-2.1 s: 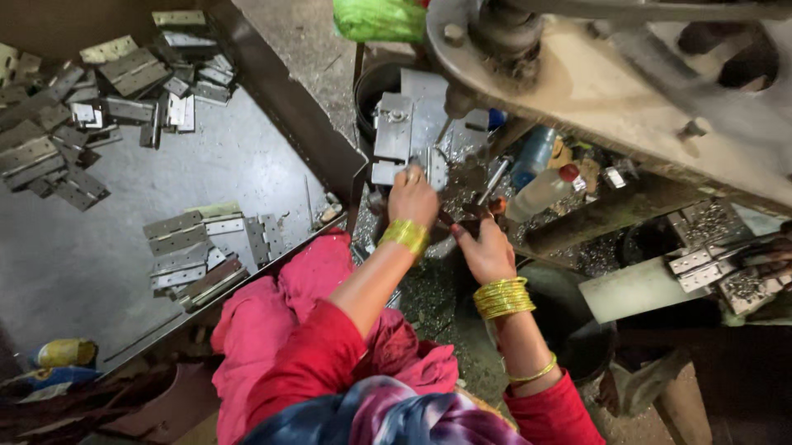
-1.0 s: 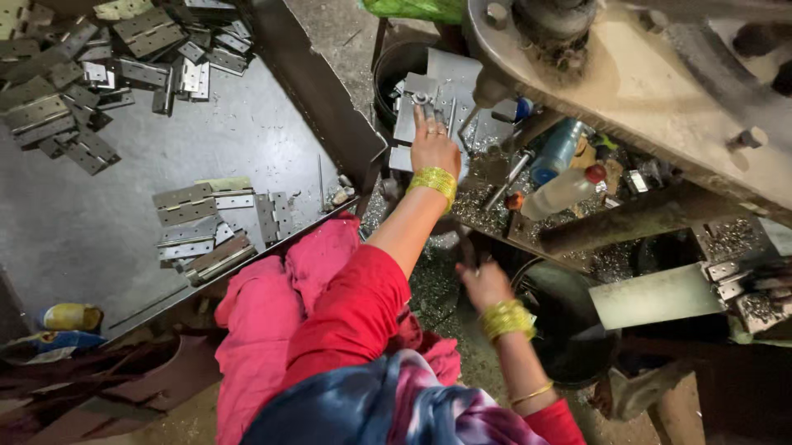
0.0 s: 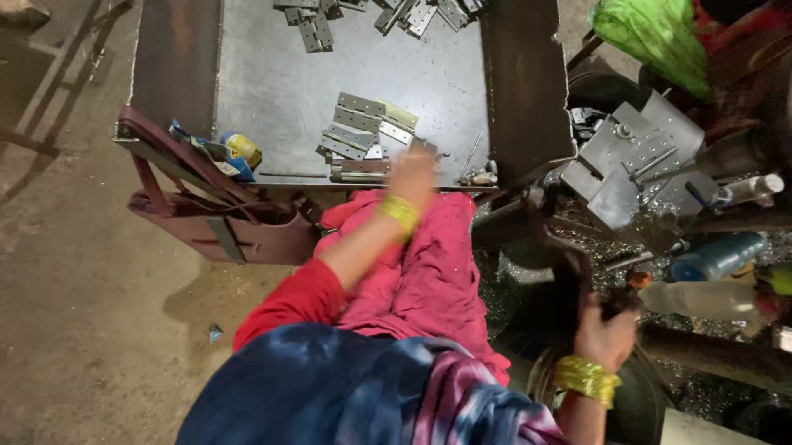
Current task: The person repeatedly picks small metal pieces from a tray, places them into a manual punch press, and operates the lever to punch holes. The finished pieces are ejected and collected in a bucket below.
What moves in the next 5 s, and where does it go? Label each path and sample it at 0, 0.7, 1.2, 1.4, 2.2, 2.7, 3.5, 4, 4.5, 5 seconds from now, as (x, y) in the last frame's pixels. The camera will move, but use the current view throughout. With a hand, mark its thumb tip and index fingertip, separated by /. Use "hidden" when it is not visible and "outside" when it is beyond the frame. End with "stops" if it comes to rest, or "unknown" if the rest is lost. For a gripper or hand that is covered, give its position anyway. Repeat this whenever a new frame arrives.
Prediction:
dark bent press lever: (582, 274) (608, 272) (584, 258) (565, 273) (557, 289) (534, 300) (532, 298) (568, 263) (579, 270) (565, 273)
steel hinge: (650, 163) (650, 163) (650, 163) (650, 163) (659, 140) (668, 132) (666, 122) hidden hidden hidden
steel hinge: (421, 151) (494, 251) (592, 195) (584, 205) (607, 175) (616, 165) (626, 160) hidden hidden hidden
left hand: (433, 173)/(434, 165) (484, 233)/(491, 220) (573, 194)/(589, 164) (563, 231)/(559, 217) (589, 209)/(587, 192) (592, 192)/(592, 174) (600, 182)/(601, 169) (558, 215)/(567, 203) (601, 214)/(599, 201) (582, 215)/(570, 203)
right hand: (587, 293)/(618, 314) (504, 256)/(513, 252) (577, 275)/(604, 267) (544, 296)/(562, 297) (532, 304)/(544, 319) (526, 307)/(536, 318) (522, 305)/(531, 312) (570, 274)/(608, 277) (570, 274)/(587, 271) (550, 287)/(568, 289)

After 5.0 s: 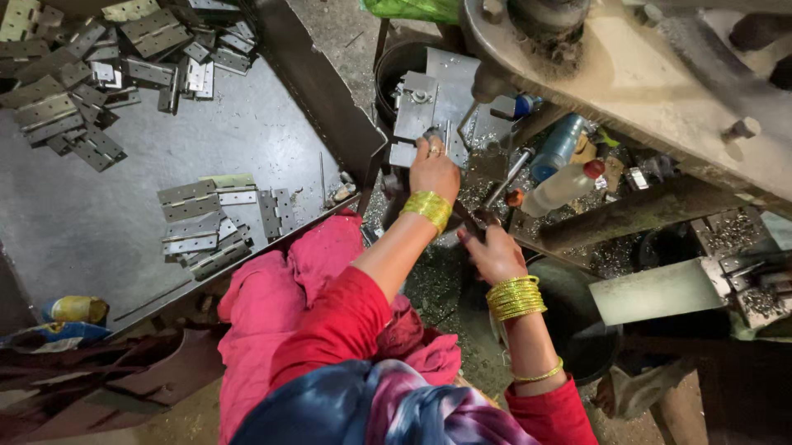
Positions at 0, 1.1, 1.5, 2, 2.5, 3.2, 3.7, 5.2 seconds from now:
dark bent press lever: (469, 222) (467, 256) (473, 253) (479, 246) (485, 212) (492, 205) (470, 215) (472, 251)
steel hinge: (448, 145) (452, 116) (458, 103) (453, 100) (458, 107) (458, 107) (458, 107) (462, 83)
steel hinge: (234, 190) (234, 190) (234, 190) (234, 190) (243, 187) (380, 237) (448, 153) (451, 124)
left hand: (452, 168)/(439, 163) (454, 150)/(446, 131) (471, 142)/(458, 124) (473, 138)/(459, 113) (254, 169)/(247, 155) (373, 228)/(378, 219) (442, 176)/(439, 166) (454, 157)/(448, 144)
right hand: (464, 242)/(480, 233) (458, 273)/(473, 271) (471, 267)/(485, 265) (471, 264)/(480, 271) (504, 218)/(528, 207) (394, 238)/(392, 244) (471, 237)/(485, 233) (461, 268)/(478, 270)

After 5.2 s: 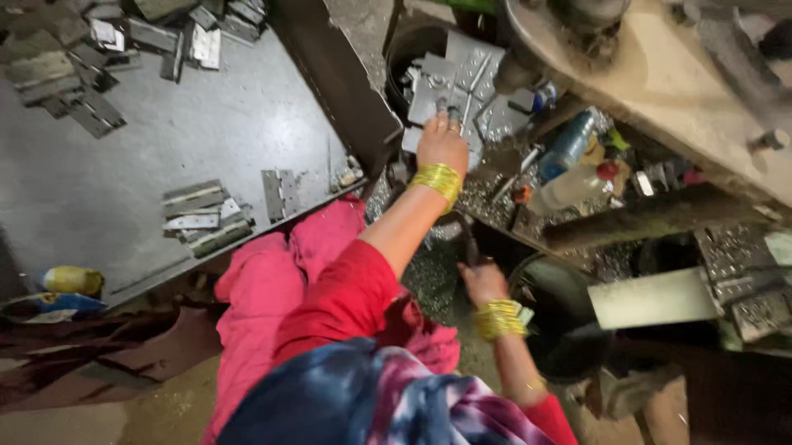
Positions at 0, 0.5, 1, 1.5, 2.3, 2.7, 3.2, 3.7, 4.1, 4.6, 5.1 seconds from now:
dark bent press lever: (470, 245) (477, 238) (468, 214) (497, 211) (488, 187) (484, 196) (471, 208) (463, 244) (464, 250) (469, 247) (483, 237)
steel hinge: (479, 73) (484, 56) hidden hidden hidden hidden hidden hidden hidden hidden hidden
steel hinge: (464, 115) (469, 100) (467, 114) (496, 122) hidden hidden hidden hidden hidden hidden hidden
steel hinge: hidden hidden hidden hidden (462, 138) (462, 138) (459, 143) (459, 129) (463, 118) (467, 106) (476, 95)
left hand: (462, 148)/(456, 135) (458, 134)/(455, 121) (450, 149)/(449, 129) (511, 144)/(506, 131) outside (393, 234)/(400, 220) (460, 158)/(448, 142) (455, 157)/(445, 145) (462, 150)/(452, 134) (461, 142)/(457, 130) (448, 152)/(453, 126)
right hand: (459, 261)/(475, 264) (463, 263)/(475, 274) (479, 231)/(501, 231) (501, 202)/(514, 188) (513, 184)/(527, 180) (501, 189)/(517, 189) (473, 215)/(492, 213) (453, 266)/(468, 262) (457, 265)/(472, 262) (462, 263)/(477, 265) (470, 259)/(483, 259)

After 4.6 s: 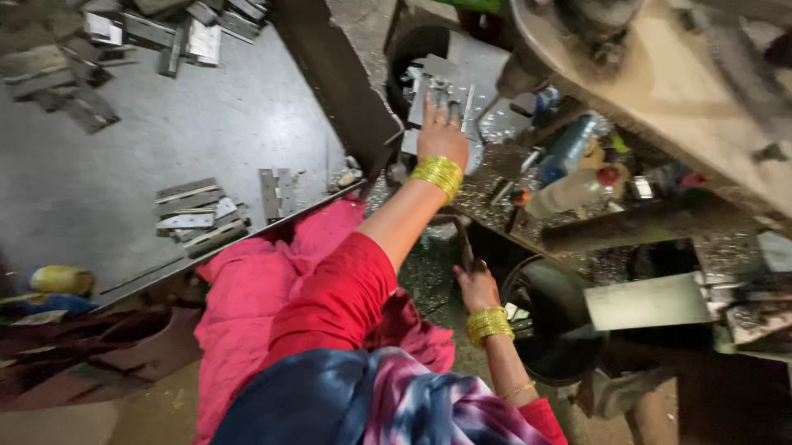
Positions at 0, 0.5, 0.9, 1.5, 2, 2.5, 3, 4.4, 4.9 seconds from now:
dark bent press lever: (465, 247) (479, 238) (487, 199) (467, 200) (467, 212) (471, 238) (461, 246) (479, 235) (464, 214)
steel hinge: (467, 106) (476, 96) (476, 96) (476, 96) (476, 96) (478, 85) (480, 78) (489, 54) (483, 53)
steel hinge: (276, 194) (276, 194) (284, 179) (380, 150) (461, 137) (461, 126) (463, 122) (475, 95) hidden
left hand: (459, 142)/(456, 130) (447, 152)/(452, 126) (284, 183)/(274, 177) (360, 172)/(365, 157) (457, 162)/(445, 151) (462, 157)/(449, 140) (457, 149)/(451, 122) (474, 117)/(467, 102) (468, 164)/(473, 147)
right hand: (459, 263)/(473, 266) (467, 259)/(480, 259) (511, 208)/(531, 202) (483, 214)/(502, 212) (470, 228)/(489, 229) (461, 256)/(478, 258) (454, 261)/(468, 258) (468, 252)/(485, 257) (471, 230)/(484, 227)

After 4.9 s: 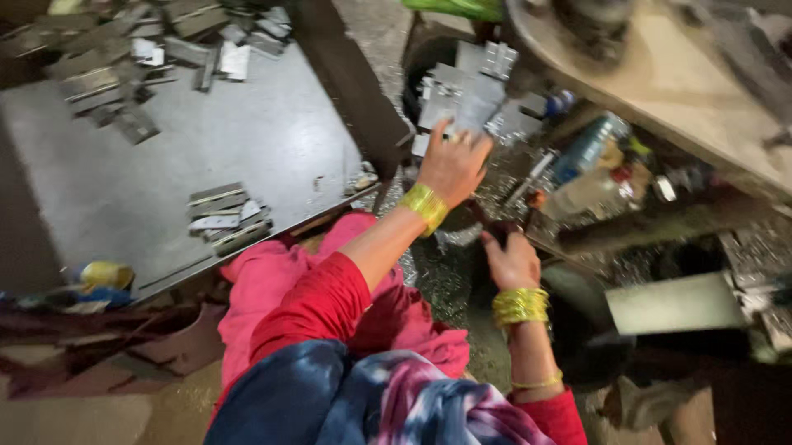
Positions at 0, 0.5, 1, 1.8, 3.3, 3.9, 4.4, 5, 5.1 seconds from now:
dark bent press lever: (480, 218) (481, 216) (483, 229) (491, 235) hidden (511, 206) (497, 210) (486, 220) (488, 218)
steel hinge: hidden (471, 161) (473, 137) (476, 122) (498, 95) (487, 103) (487, 103) (487, 103) (485, 93)
steel hinge: hidden hidden hidden hidden (236, 191) (252, 194) (277, 172) (470, 141) (471, 137)
small stack of steel hinges: (228, 218) (228, 218) (228, 218) (228, 218) (228, 218) (260, 216) (239, 216) stops
left hand: (482, 167)/(487, 151) (461, 181)/(453, 177) (476, 163)/(464, 155) (480, 157)/(468, 151) (493, 118)/(488, 112) (259, 207)/(237, 183) (286, 174)/(286, 164) (473, 171)/(465, 167) (476, 164)/(465, 161)
right hand: (487, 233)/(501, 231) (477, 229)/(492, 221) (476, 253)/(493, 253) (482, 268)/(495, 263) (490, 254)/(499, 252) (529, 221)/(549, 220) (511, 224)/(527, 227) (485, 235)/(500, 233) (482, 235)/(498, 231)

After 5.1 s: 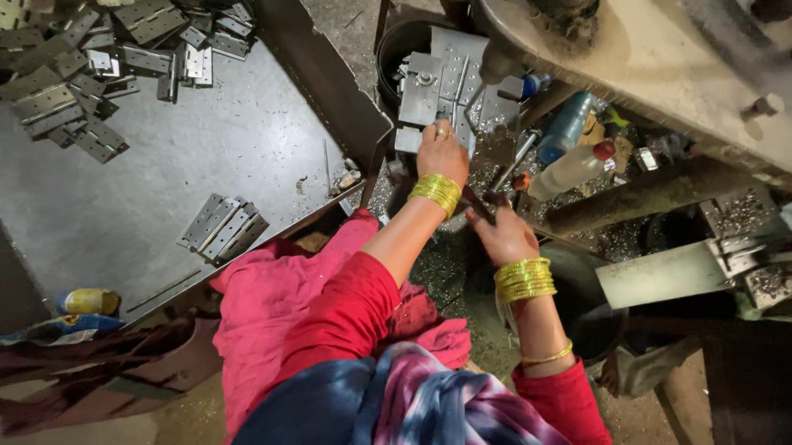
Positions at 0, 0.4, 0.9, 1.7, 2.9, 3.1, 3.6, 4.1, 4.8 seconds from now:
dark bent press lever: (476, 204) (476, 231) (482, 217) (480, 230) (474, 204) (471, 195) (476, 234) (483, 220) (485, 230)
steel hinge: (463, 79) (461, 65) (462, 54) (464, 42) hidden hidden hidden hidden hidden
steel hinge: (453, 124) (455, 119) (458, 104) (460, 89) hidden hidden hidden hidden hidden
steel hinge: hidden hidden hidden hidden (457, 126) (454, 140) (456, 119) (461, 102) (470, 80)
left hand: (460, 151)/(448, 148) (457, 146)/(448, 131) (453, 133)/(448, 124) (460, 116)/(452, 98) (461, 152)/(455, 142) (452, 163)/(441, 153) (456, 144)/(447, 129) (461, 131)/(454, 120) (473, 114)/(462, 91)
right hand: (472, 221)/(487, 215) (468, 248)/(485, 244) (474, 246)/(493, 249) (470, 254)/(483, 250) (484, 200)/(505, 187) (479, 202)/(504, 184) (469, 249)/(483, 248) (473, 248)/(490, 244) (475, 250)/(488, 253)

